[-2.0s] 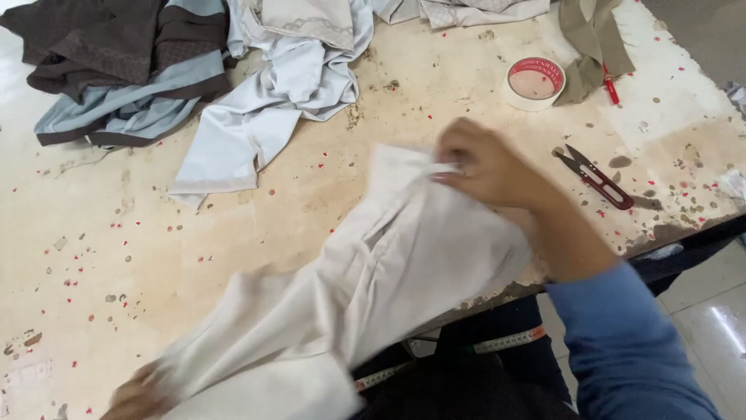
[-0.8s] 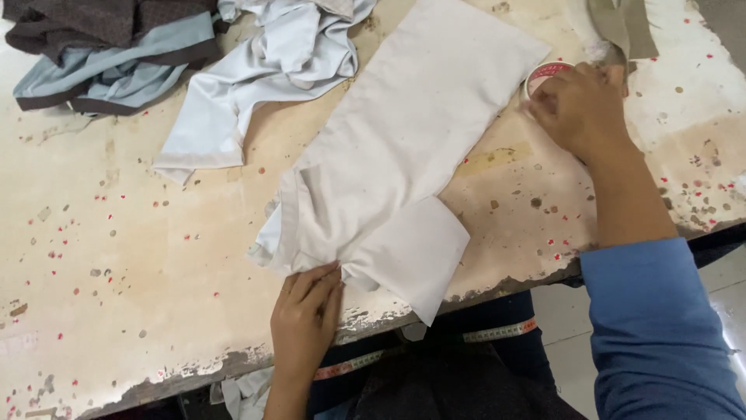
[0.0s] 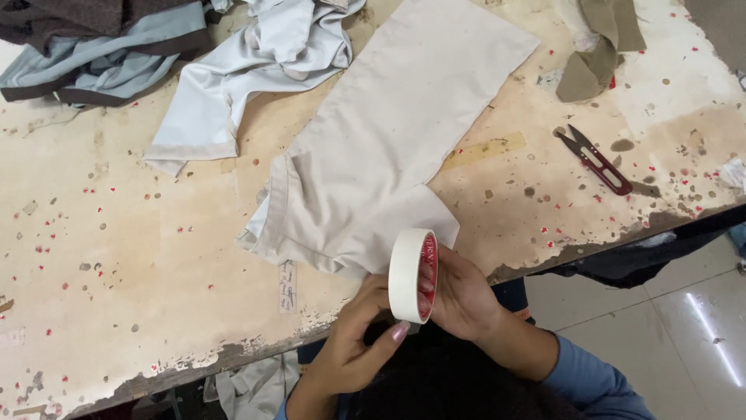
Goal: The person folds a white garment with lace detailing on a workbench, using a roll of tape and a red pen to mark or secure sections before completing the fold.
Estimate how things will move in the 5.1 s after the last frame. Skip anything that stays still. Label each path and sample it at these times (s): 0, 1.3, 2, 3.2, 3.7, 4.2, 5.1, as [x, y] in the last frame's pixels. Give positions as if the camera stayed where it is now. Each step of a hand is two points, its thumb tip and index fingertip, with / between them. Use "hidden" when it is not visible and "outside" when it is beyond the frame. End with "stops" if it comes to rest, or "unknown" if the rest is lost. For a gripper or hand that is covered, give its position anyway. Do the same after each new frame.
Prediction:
off-white lace-trimmed garment: [390, 146] [406, 144] [399, 133] [400, 148] stops
white tape roll with red core: [414, 275] [253, 228] [266, 224] [362, 315] [362, 315] [371, 319] [385, 304]
left hand: [404, 324]/[416, 311] [314, 238]/[287, 235] [319, 237]/[305, 232] [347, 324]/[342, 337] [349, 317]/[340, 336] [359, 316]/[364, 326] [356, 279]/[348, 259]
right hand: [427, 241]/[434, 273] [328, 177]/[332, 178] [331, 155]/[330, 159] [379, 337]/[377, 306] [376, 337]/[379, 304] [396, 316]/[394, 310] [406, 292]/[400, 281]

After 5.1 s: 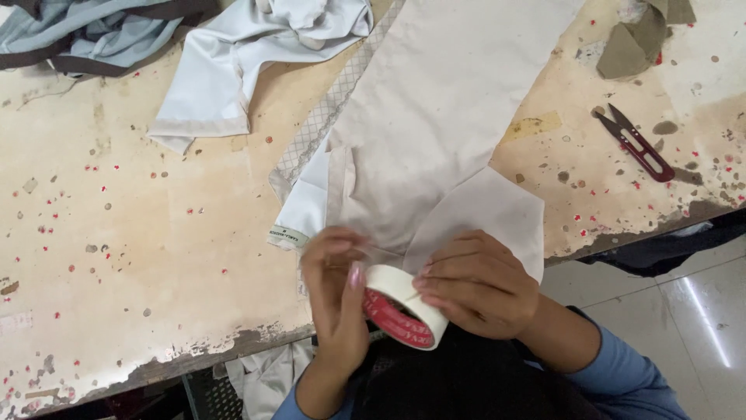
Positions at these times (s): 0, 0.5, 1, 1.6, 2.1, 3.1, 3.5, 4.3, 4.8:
white tape roll with red core: [402, 307] [394, 284] [390, 271] [402, 267] [443, 274] [491, 114] [414, 94] [450, 46] [450, 46]
small strip of white tape: hidden [440, 272] [452, 295] [466, 315] [514, 238] [507, 158] [437, 106] [407, 123] [412, 138]
left hand: [371, 279]/[361, 255] [434, 305]/[393, 238] [433, 290]/[383, 227] [436, 283]/[384, 221] [473, 297]/[407, 227] [422, 205]/[422, 173] [428, 190]/[408, 147] [435, 199]/[411, 151] [442, 196]/[423, 144]
right hand: [426, 295]/[421, 283] [422, 300]/[439, 270] [426, 285]/[402, 262] [421, 281]/[430, 273] [474, 211]/[491, 198] [516, 161]/[498, 152] [422, 119]/[411, 107] [405, 118]/[424, 91] [449, 77]/[450, 57]

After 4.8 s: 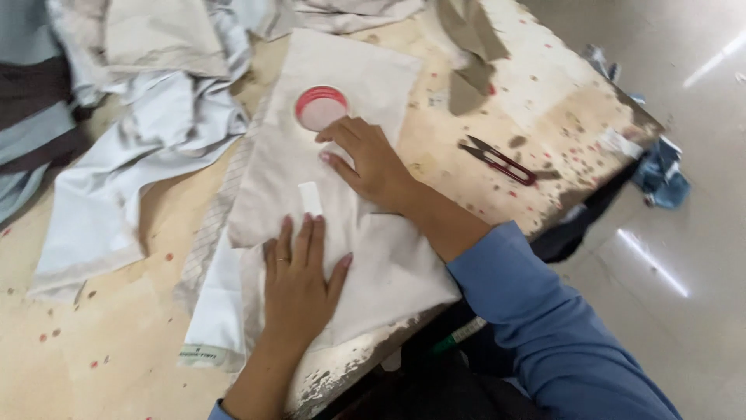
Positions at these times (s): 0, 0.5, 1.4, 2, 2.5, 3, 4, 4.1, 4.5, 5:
red pen: [490, 89] [496, 85] [382, 231] [314, 197] [316, 203] [317, 205] [316, 202] [317, 199] [316, 204] [319, 192]
left hand: [352, 259]/[320, 219] [352, 261]/[322, 220] [345, 309]/[340, 275] [356, 298]/[311, 257] stops
right hand: [321, 157]/[319, 140] [493, 89]/[493, 85] [358, 242]/[356, 252] [274, 234]/[305, 228] [286, 237]/[314, 234] [287, 235]/[315, 233] [289, 228]/[316, 227] [290, 228]/[317, 227] [287, 227]/[315, 226] [291, 216]/[317, 219]

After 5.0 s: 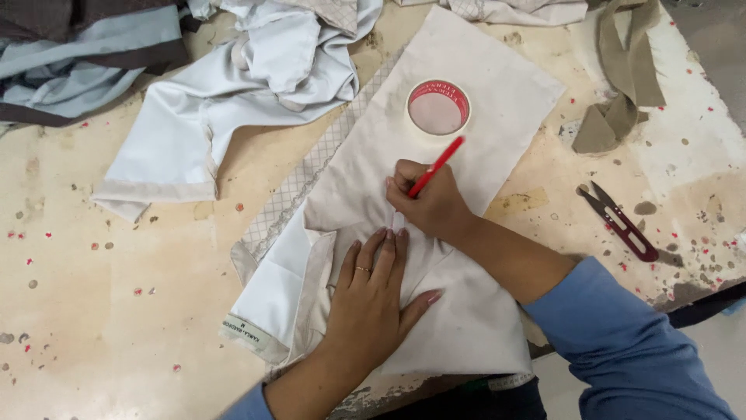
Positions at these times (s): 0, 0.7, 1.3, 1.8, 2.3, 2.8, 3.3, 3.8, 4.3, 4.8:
red pen: [434, 169] [426, 179] [426, 183] [426, 182] [427, 181] [427, 185] [596, 53] [596, 131] stops
small strip of white tape: [395, 218] [395, 218] [395, 218] [395, 218] [395, 218] [395, 218] [395, 218] [395, 218] [373, 225] [460, 183]
left hand: [440, 291]/[403, 235] [440, 294]/[403, 235] [441, 294]/[404, 236] [441, 294]/[403, 237] [441, 294]/[404, 237] [440, 294]/[403, 238] [442, 292]/[407, 234] [355, 274]/[356, 240] [198, 326]/[233, 338] [289, 255]/[290, 215]
right hand: [388, 183]/[417, 196] [385, 203]/[415, 208] [386, 202]/[417, 207] [388, 199]/[419, 206] [393, 198]/[420, 204] [392, 196]/[422, 201] [547, 79]/[587, 68] [457, 150]/[449, 148] [382, 191]/[386, 187] [436, 131]/[448, 119]

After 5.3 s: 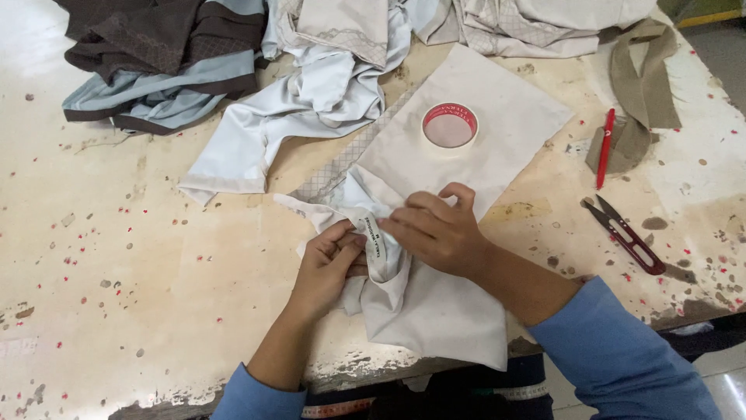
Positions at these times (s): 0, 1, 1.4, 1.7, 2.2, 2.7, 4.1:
white tape roll with red core: [450, 128] [450, 128] [450, 128] [450, 128] [450, 128] [450, 128] [701, 219]
small strip of white tape: hidden hidden [368, 242] [358, 242] [361, 238] [362, 243] [300, 267]
left hand: [362, 242]/[372, 227] [372, 248]/[369, 222] [379, 253]/[371, 227] [379, 256]/[371, 224] [371, 238]/[375, 225] [375, 246]/[370, 232] [325, 261]/[310, 235]
right hand: [387, 221]/[380, 224] [397, 224]/[399, 194] [385, 254]/[380, 240] [387, 245]/[374, 242] [385, 241]/[385, 219] [396, 211]/[391, 203] [682, 236]/[691, 220]

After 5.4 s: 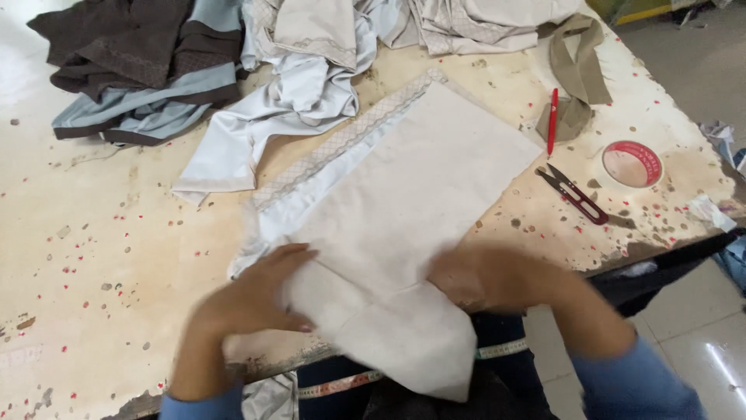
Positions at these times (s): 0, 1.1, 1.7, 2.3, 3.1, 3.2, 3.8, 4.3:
off-white lace-trimmed garment: [390, 228] [360, 247] [345, 201] [434, 173] outside stops
small strip of white tape: hidden hidden [201, 283] [417, 276] outside stops
beige and pale blue garment: [312, 31] [312, 31] [312, 31] [312, 31] [312, 31] outside [359, 181] [330, 191]
left hand: [312, 329]/[317, 254] [267, 320]/[276, 291] [308, 255]/[302, 213] [325, 217]/[323, 191] [324, 201]/[323, 188] [322, 202]/[315, 187] [321, 204]/[319, 180] [395, 294]/[407, 238]
right hand: [454, 306]/[428, 284] [475, 237]/[455, 229] [402, 201]/[383, 175] [474, 122]/[470, 112] [318, 82]/[340, 29] [322, 107]/[331, 73] [494, 363]/[489, 350] [495, 96]/[494, 52]

